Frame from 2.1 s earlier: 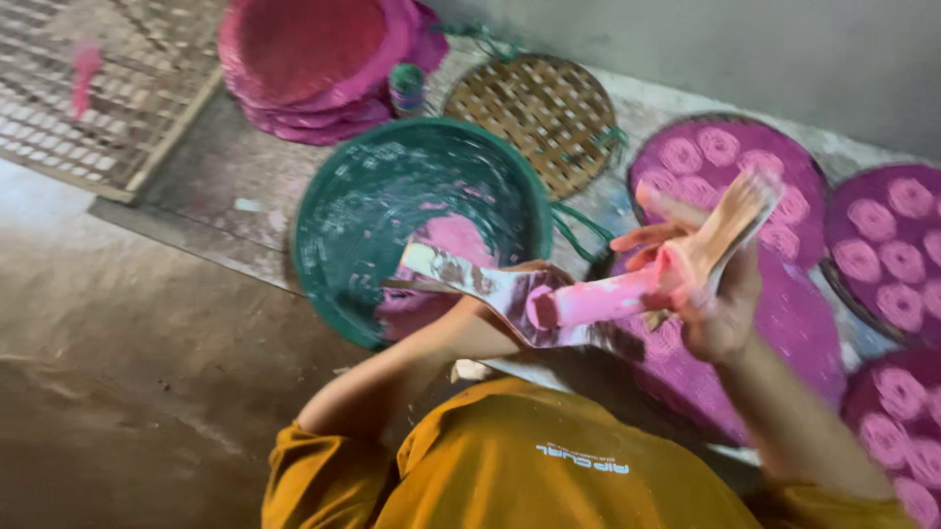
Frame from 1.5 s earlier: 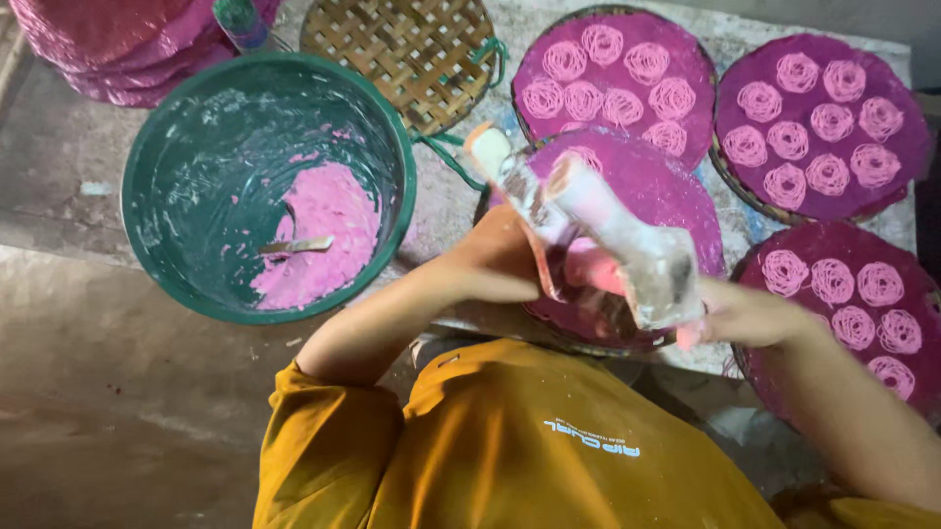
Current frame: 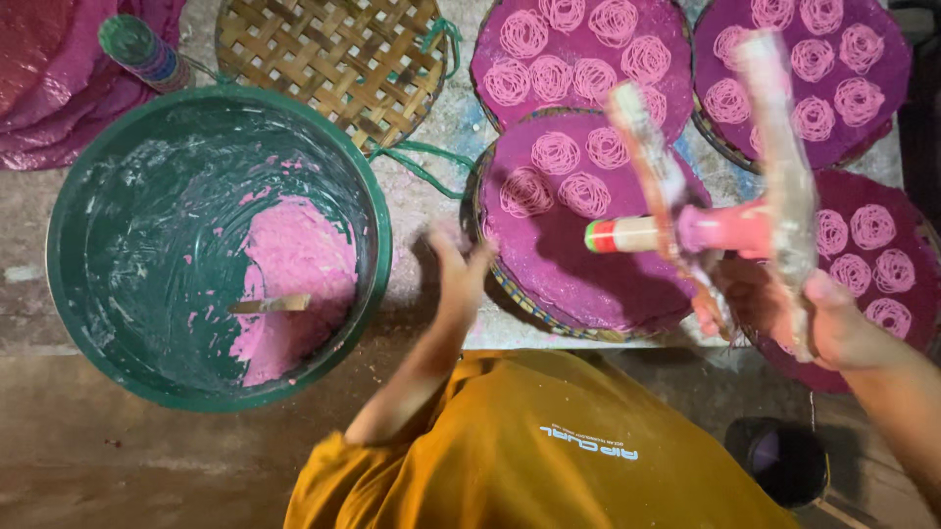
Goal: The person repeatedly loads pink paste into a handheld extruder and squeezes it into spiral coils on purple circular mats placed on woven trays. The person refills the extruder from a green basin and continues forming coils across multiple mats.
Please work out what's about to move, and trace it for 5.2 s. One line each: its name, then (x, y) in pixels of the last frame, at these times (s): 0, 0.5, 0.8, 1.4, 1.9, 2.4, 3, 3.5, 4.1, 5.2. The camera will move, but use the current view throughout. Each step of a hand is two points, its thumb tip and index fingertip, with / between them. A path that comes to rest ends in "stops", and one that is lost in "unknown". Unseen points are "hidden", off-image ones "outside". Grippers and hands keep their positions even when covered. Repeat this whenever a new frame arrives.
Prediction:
handheld wooden paste extruder: (713, 229) (763, 224) (757, 220) (622, 251) (599, 207) (594, 200) (593, 194) (632, 193) (616, 285) (636, 255)
woven tray with purple mat: (588, 220) (588, 232) (602, 235) (606, 242) stops
left hand: (491, 232)/(448, 210) (506, 304)/(488, 266) (504, 278)/(501, 229) (480, 186)/(520, 137) (483, 128)/(509, 114) (484, 112)/(509, 108) (488, 112)/(533, 120) (518, 250)/(523, 202) (497, 168)/(525, 195) (558, 232)/(578, 223)
right hand: (810, 276)/(709, 264) (866, 298)/(713, 274) (857, 297)/(704, 271) (712, 279)/(640, 306) (659, 232)/(636, 288) (649, 228)/(643, 285) (648, 215)/(633, 251) (685, 228)/(652, 264) (675, 311)/(663, 360) (689, 290)/(682, 326)

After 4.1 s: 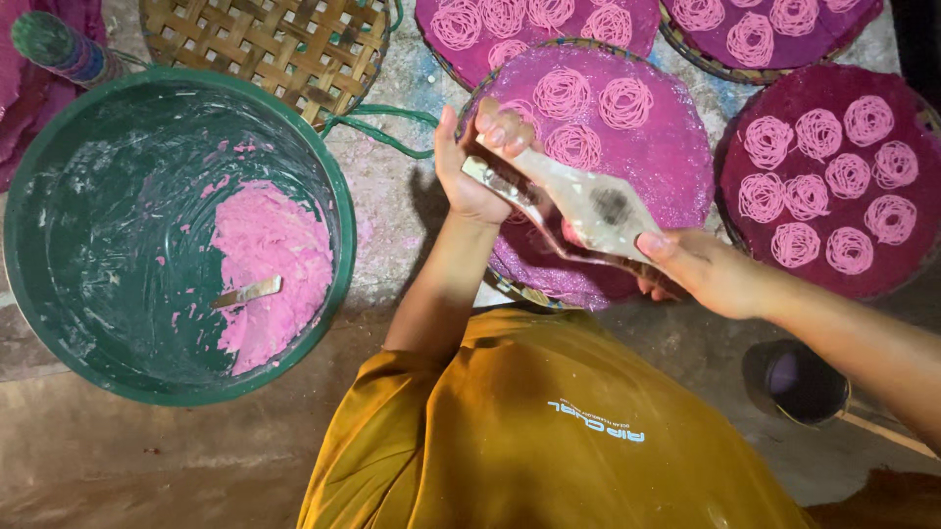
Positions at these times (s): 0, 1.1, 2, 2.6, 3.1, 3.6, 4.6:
handheld wooden paste extruder: (591, 217) (612, 185) (633, 172) (660, 154) (668, 132) (679, 159) (711, 105)
left hand: (448, 111)/(481, 136) (532, 175)/(553, 163) (512, 57)/(546, 94) (536, 46)/(568, 79) (587, 116)/(610, 149) (577, 50)/(625, 54) outside/(618, 30)
right hand: (656, 236)/(653, 290) (670, 212)/(669, 252) (690, 193)/(691, 245) (718, 179)/(711, 218) (729, 162)/(717, 199) (748, 176)/(730, 234) (764, 128)/(751, 152)

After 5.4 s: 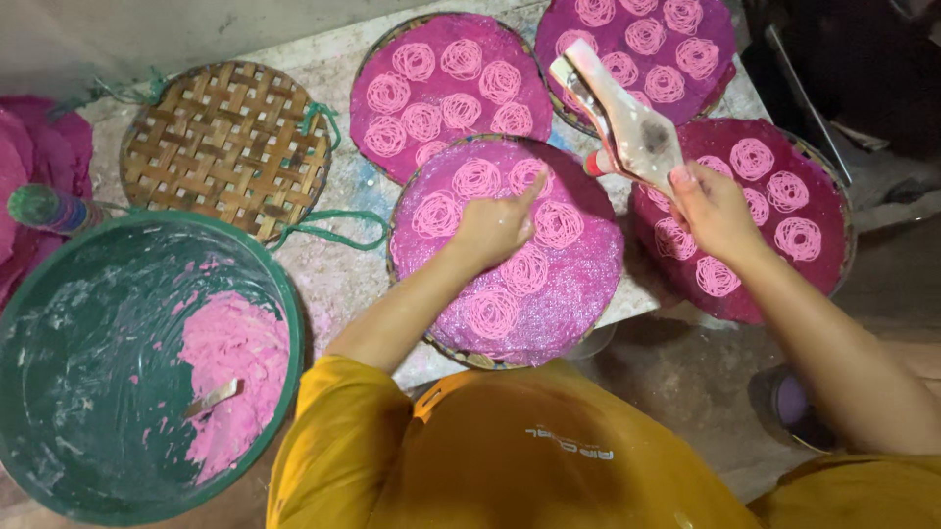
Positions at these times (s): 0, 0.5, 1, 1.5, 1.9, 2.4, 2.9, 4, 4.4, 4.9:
handheld wooden paste extruder: (632, 140) (415, 371) (168, 412) (77, 428) (94, 443) (82, 445) (104, 402) (23, 390) (4, 387) (76, 368)
flat paste spatula: (213, 398) (213, 398) (213, 398) (213, 398) (233, 400) (258, 402) (127, 370) (5, 398) (116, 343) (147, 292)
left hand: (534, 214)/(543, 161) (433, 427)/(468, 369) (175, 455)/(180, 419) (129, 442)/(100, 435) (117, 439)/(76, 434) (112, 436)/(51, 434) (119, 404)/(65, 379) (54, 400)/outside (35, 391)/outside (117, 409)/(105, 398)
right hand: (669, 172)/(667, 198) (495, 337)/(496, 276) (316, 365)/(304, 341) (198, 361)/(174, 338) (265, 346)/(269, 337) (274, 393)/(264, 394) (136, 374)/(150, 354) (100, 396)/(3, 404) (171, 354)/(135, 340) (169, 298)/(127, 287)

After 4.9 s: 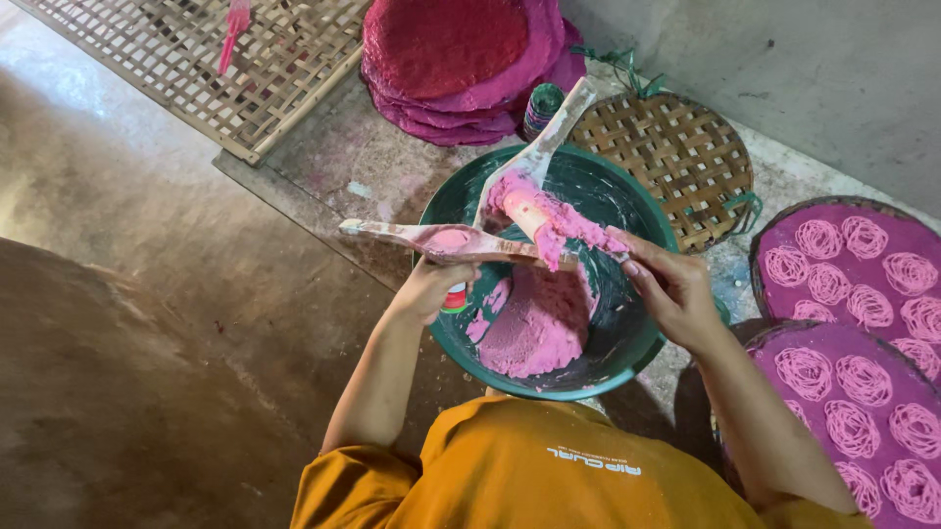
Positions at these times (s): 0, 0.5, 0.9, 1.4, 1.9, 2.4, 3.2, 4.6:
handheld wooden paste extruder: (485, 228) (449, 223) (674, 355) outside outside outside outside outside
flat paste spatula: (588, 235) (537, 275) (508, 310) stops
woven tray with purple mat: (838, 429) (838, 429) (838, 429) (838, 429) (838, 429) (793, 424) (828, 424) (892, 494)
left hand: (474, 273)/(474, 259) (448, 270)/(450, 249) (633, 402)/(651, 385) outside (808, 470)/(820, 417) (704, 355)/(709, 327) (752, 339)/(757, 323) (804, 380)/(824, 414)
right hand: (631, 265)/(621, 236) (584, 298)/(571, 277) (830, 368)/(766, 272) outside outside outside outside outside

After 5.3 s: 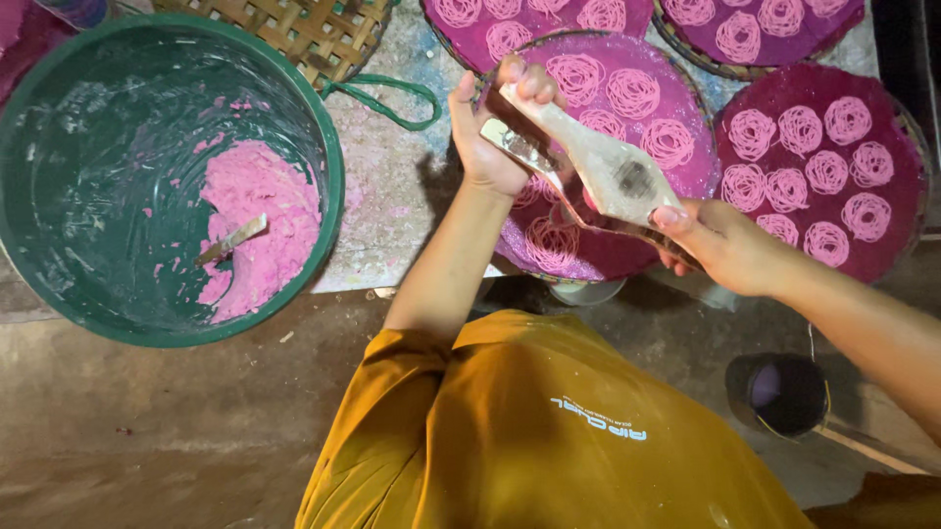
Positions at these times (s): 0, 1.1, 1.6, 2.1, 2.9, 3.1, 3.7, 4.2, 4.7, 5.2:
handheld wooden paste extruder: (610, 188) (668, 220) (671, 204) (677, 191) (754, 176) (812, 192) (757, 130) (342, 65) (356, 99) (356, 99)
bare woven bamboo tray: (279, 12) (279, 12) (279, 12) (279, 12) (279, 12) (279, 12) (279, 12) (279, 12) outside outside
left hand: (469, 81)/(516, 88) (551, 103)/(586, 133) (556, 92)/(587, 124) (570, 84)/(602, 110) (591, 232)/(608, 189) (586, 231)/(612, 199) (244, 77)/(231, 39) (133, 26)/outside outside outside
right hand: (666, 212)/(667, 254) (717, 242)/(702, 296) (717, 230)/(722, 279) (729, 218)/(734, 264) (809, 231)/(733, 234) (862, 262)/(776, 232) (749, 203)/(691, 184) (365, 105)/(388, 73) (564, 195)/(586, 178) (577, 271)/(582, 257)

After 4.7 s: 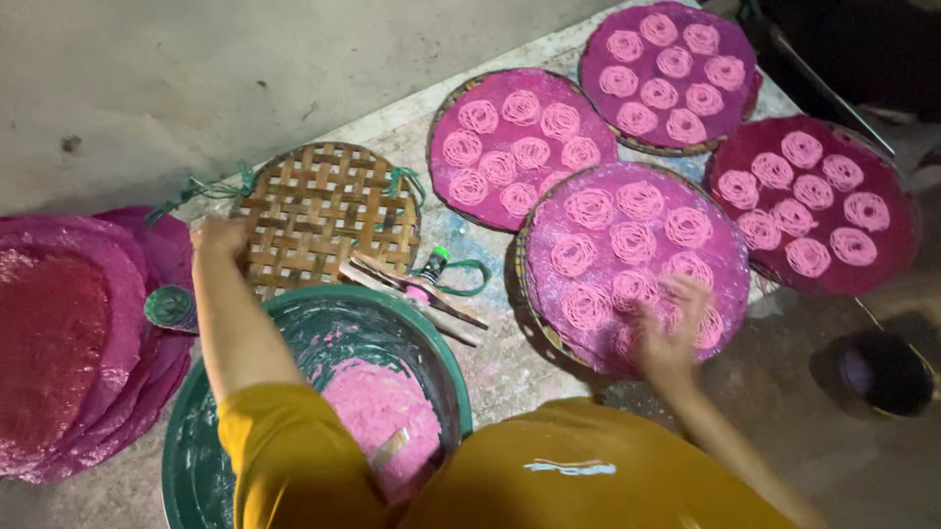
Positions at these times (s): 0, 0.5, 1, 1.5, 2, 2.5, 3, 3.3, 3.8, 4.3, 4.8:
woven tray with purple mat: (632, 269) (634, 267) (649, 269) (573, 168) (346, 181) (345, 193) (338, 212) stops
bare woven bamboo tray: (326, 220) (323, 220) (264, 154) outside outside outside outside (456, 183) (620, 255) (603, 255) (603, 255)
left hand: (262, 205)/(250, 214) (248, 217)/(231, 243) (148, 133)/(125, 117) outside outside outside outside (383, 402)/(360, 378) (579, 356)/(561, 334) (533, 425)/(532, 410) (70, 439)/(53, 422)
right hand: (642, 309)/(656, 290) (671, 361)/(666, 346) (705, 359)/(708, 330) (664, 272)/(657, 232) (414, 202)/(407, 194) (393, 218)/(386, 214) (435, 260)/(419, 256) (626, 354)/(549, 301) (731, 303)/(720, 264) (721, 244)/(728, 250) (552, 276)/(559, 269)

